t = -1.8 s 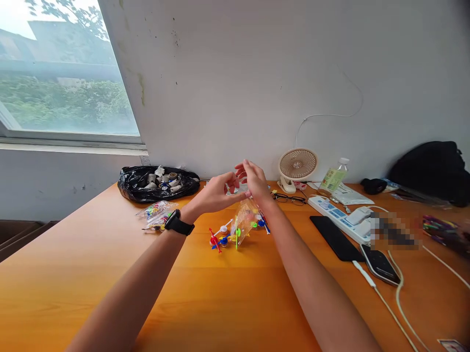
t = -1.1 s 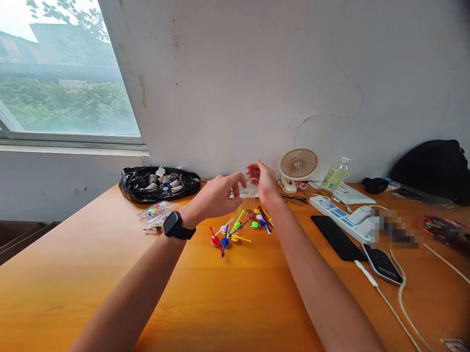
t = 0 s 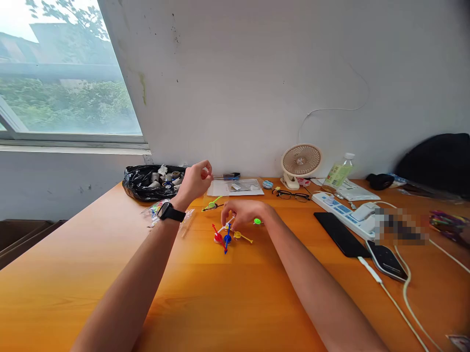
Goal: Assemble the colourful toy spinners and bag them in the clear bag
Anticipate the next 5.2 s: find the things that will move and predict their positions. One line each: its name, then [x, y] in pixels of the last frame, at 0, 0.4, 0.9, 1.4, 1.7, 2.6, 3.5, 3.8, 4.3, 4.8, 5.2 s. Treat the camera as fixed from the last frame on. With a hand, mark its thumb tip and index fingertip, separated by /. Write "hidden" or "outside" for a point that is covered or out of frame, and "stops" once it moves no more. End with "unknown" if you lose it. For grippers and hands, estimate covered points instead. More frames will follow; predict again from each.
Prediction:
clear plastic bag: [211, 197] [218, 196] [221, 200] [232, 206] [231, 203] [233, 195] [229, 196] [228, 196] [228, 198] [225, 201] [226, 201]
blue toy spinner: [228, 240] [225, 236] [232, 182] [235, 192] [240, 202] [239, 199] [230, 200] [230, 199] [231, 201] [230, 203] [229, 205]
white toy spinner: [227, 227] [227, 227] [227, 227] [227, 227] [227, 227] [227, 227] [227, 227] [227, 227] [227, 227] [232, 212] [237, 198]
left hand: [211, 178]/[215, 175] [211, 182]/[219, 180] [220, 186]/[227, 184] [226, 191]/[233, 192] [229, 187]/[234, 189] [227, 183]/[226, 185] [221, 182]/[217, 185] [221, 181]/[216, 184] [221, 185]/[220, 187] [221, 189]/[220, 191] [220, 190]/[222, 193]
right hand: [233, 231]/[224, 228] [233, 235]/[230, 233] [241, 183]/[237, 187] [238, 186]/[231, 191] [244, 196]/[234, 199] [244, 181]/[242, 183] [241, 213]/[241, 208] [239, 211]/[241, 209] [246, 213]/[248, 211] [225, 229]/[225, 228] [237, 196]/[240, 196]

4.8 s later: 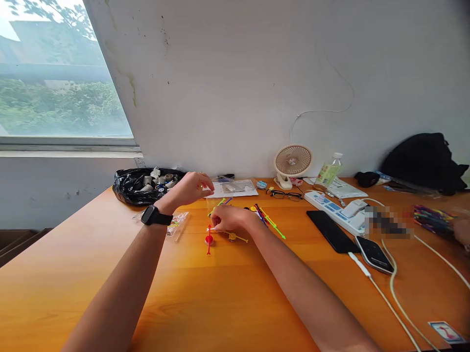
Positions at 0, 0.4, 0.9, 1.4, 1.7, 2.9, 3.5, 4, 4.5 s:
clear plastic bag: [218, 202] [219, 202] [221, 205] [220, 200] [231, 206] [220, 203] stops
blue toy spinner: [223, 204] [223, 206] [225, 210] [220, 207] [233, 212] [224, 206] [224, 207] [226, 210] hidden
white toy spinner: [225, 213] [230, 199] [229, 196] [216, 202] [230, 208] [218, 205] [218, 207] [221, 209] hidden
yellow toy spinner: [232, 237] [232, 237] [232, 237] [232, 237] [232, 237] [232, 236] [237, 180] [230, 197] [226, 209]
left hand: [214, 191]/[213, 193] [213, 191]/[215, 194] [216, 193]/[218, 196] [216, 187]/[217, 189] [217, 188]/[213, 189] [215, 190]/[217, 191] [218, 191]/[220, 195] stops
right hand: [219, 231]/[219, 229] [229, 197]/[232, 197] [226, 188]/[228, 195] [232, 194]/[236, 195] [240, 194]/[241, 196] [245, 249]/[243, 237] [245, 177]/[242, 180] [234, 189]/[231, 196] [235, 193]/[228, 196]

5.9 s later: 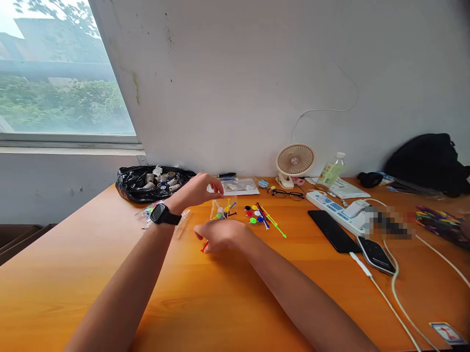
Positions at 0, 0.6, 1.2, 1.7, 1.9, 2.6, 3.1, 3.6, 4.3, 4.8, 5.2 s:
clear plastic bag: [222, 207] [225, 209] [233, 212] [231, 209] [231, 203] [230, 209] [242, 261] [231, 265] [235, 268] [236, 264] [235, 270]
blue toy spinner: [225, 214] hidden hidden hidden hidden [228, 228] [248, 265] [236, 275] [240, 276] [240, 274] [239, 278]
white toy spinner: [220, 210] hidden hidden hidden hidden [215, 216] [235, 260] [222, 264] [226, 268] stops
yellow toy spinner: [227, 208] [231, 211] [237, 215] [235, 211] [233, 204] [227, 216] [243, 257] [231, 264] stops
red toy spinner: [206, 244] [242, 187] [242, 195] [238, 206] [238, 200] [237, 212] [248, 251] [239, 262] stops
left hand: [223, 196]/[221, 196] [227, 197]/[228, 200] [236, 198]/[234, 200] [234, 195]/[230, 195] [227, 189]/[225, 188] [213, 175]/[212, 171] [241, 236]/[241, 229] [232, 230]/[232, 230] [231, 234]/[230, 231] [229, 230]/[225, 230] [233, 233]/[232, 231]
right hand: [209, 254]/[205, 246] [240, 181]/[242, 184] [241, 190]/[241, 194] [238, 198]/[243, 199] [244, 189]/[240, 192] [257, 178]/[250, 170] [248, 225]/[251, 209] [244, 231]/[243, 228] [249, 230]/[243, 226] [247, 231]/[244, 227] [244, 234]/[243, 223]

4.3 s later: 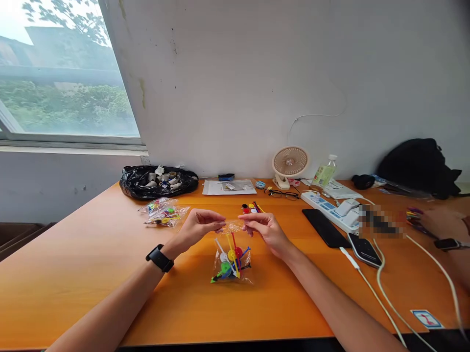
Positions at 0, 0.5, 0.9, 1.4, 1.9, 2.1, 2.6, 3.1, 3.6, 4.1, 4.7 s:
clear plastic bag: [232, 256] [235, 252] [232, 258] [235, 261] [235, 255] [234, 251] [234, 253] [232, 257] [231, 246] [232, 254] [212, 217]
blue toy spinner: [236, 264] [236, 261] [235, 266] [239, 270] [236, 264] [236, 259] [237, 261] [237, 263] [239, 251] [240, 258] hidden
white toy spinner: [223, 256] [224, 254] [223, 257] [226, 263] [224, 255] [224, 251] [225, 253] [226, 255] [226, 245] [227, 252] hidden
yellow toy spinner: [231, 255] [232, 252] [231, 255] [234, 261] [233, 254] [232, 249] [233, 251] [233, 254] [234, 243] [235, 252] hidden
red toy spinner: [238, 252] [238, 249] [237, 253] [240, 257] [238, 251] [237, 246] [239, 249] [239, 252] [240, 241] [241, 249] [217, 210]
left hand: [228, 226]/[227, 223] [227, 222]/[223, 222] [231, 225]/[230, 224] [232, 228]/[230, 230] [228, 224]/[228, 223] [223, 221]/[227, 220] [230, 226]/[230, 222] [229, 226]/[227, 227] [223, 220]/[226, 221] [234, 231]/[236, 220] [210, 205]/[211, 206]
right hand: [245, 223]/[239, 220] [244, 222]/[241, 220] [240, 226]/[240, 217] [237, 227]/[238, 231] [242, 223]/[240, 220] [246, 222]/[242, 219] [241, 224]/[237, 220] [239, 228]/[240, 229] [250, 224]/[245, 221] [236, 229]/[239, 234] [284, 193]/[275, 206]

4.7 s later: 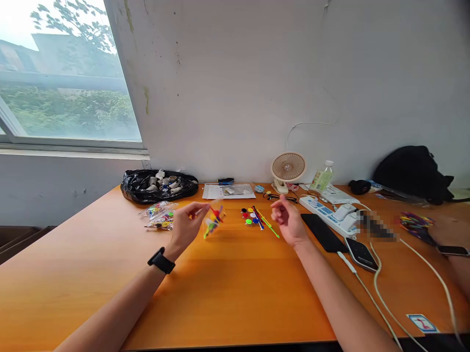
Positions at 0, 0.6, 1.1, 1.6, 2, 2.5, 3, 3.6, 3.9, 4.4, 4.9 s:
clear plastic bag: [213, 219] [179, 211] stops
green spinner stick: [271, 228] [271, 228] [267, 226] [264, 224] [261, 223] [250, 230] [234, 238] [234, 245] [235, 245] [233, 246] [238, 249]
green spinner disc: [248, 222] [248, 222] [248, 222] [248, 222] [250, 222] [233, 247] [233, 246] [232, 249] [233, 248] [232, 247] [238, 250]
left hand: [210, 208]/[210, 209] [210, 217]/[207, 218] [225, 237]/[229, 225] [213, 224]/[213, 218] [221, 232]/[225, 224] [233, 246]/[233, 223] [233, 238]/[231, 240] [237, 254]/[235, 254] [236, 250]/[238, 246] [226, 228]/[232, 229] [236, 244]/[239, 236]
right hand: [282, 197]/[273, 209] [268, 221]/[273, 226] [272, 225]/[272, 228] [267, 217]/[269, 220] [261, 223]/[258, 225] [248, 229]/[247, 231] [234, 234]/[235, 234] [234, 244]/[236, 241] [238, 232]/[240, 234] [244, 222]/[241, 227] [260, 217]/[259, 218]

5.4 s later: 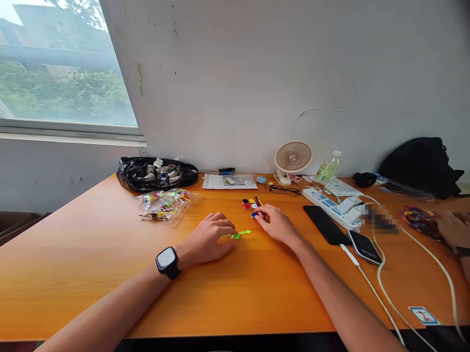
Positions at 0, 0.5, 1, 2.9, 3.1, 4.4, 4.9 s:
green spinner stick: [239, 234] [220, 211] [218, 201] stops
green spinner disc: [236, 237] [220, 212] [218, 205] stops
blue spinner stick: [260, 211] [260, 211] hidden hidden [255, 216] [244, 228] [241, 232]
blue spinner disc: [255, 214] [254, 216] [254, 216] [254, 216] [254, 216] [236, 232] [237, 232]
left hand: [238, 245]/[242, 238] [232, 235]/[239, 227] [228, 232]/[231, 219] [249, 232]/[258, 221] [233, 205]/[237, 200] [233, 234]/[240, 235] [233, 239]/[240, 228]
right hand: [257, 215]/[254, 213] [265, 213]/[261, 211] [265, 215]/[265, 217] unknown

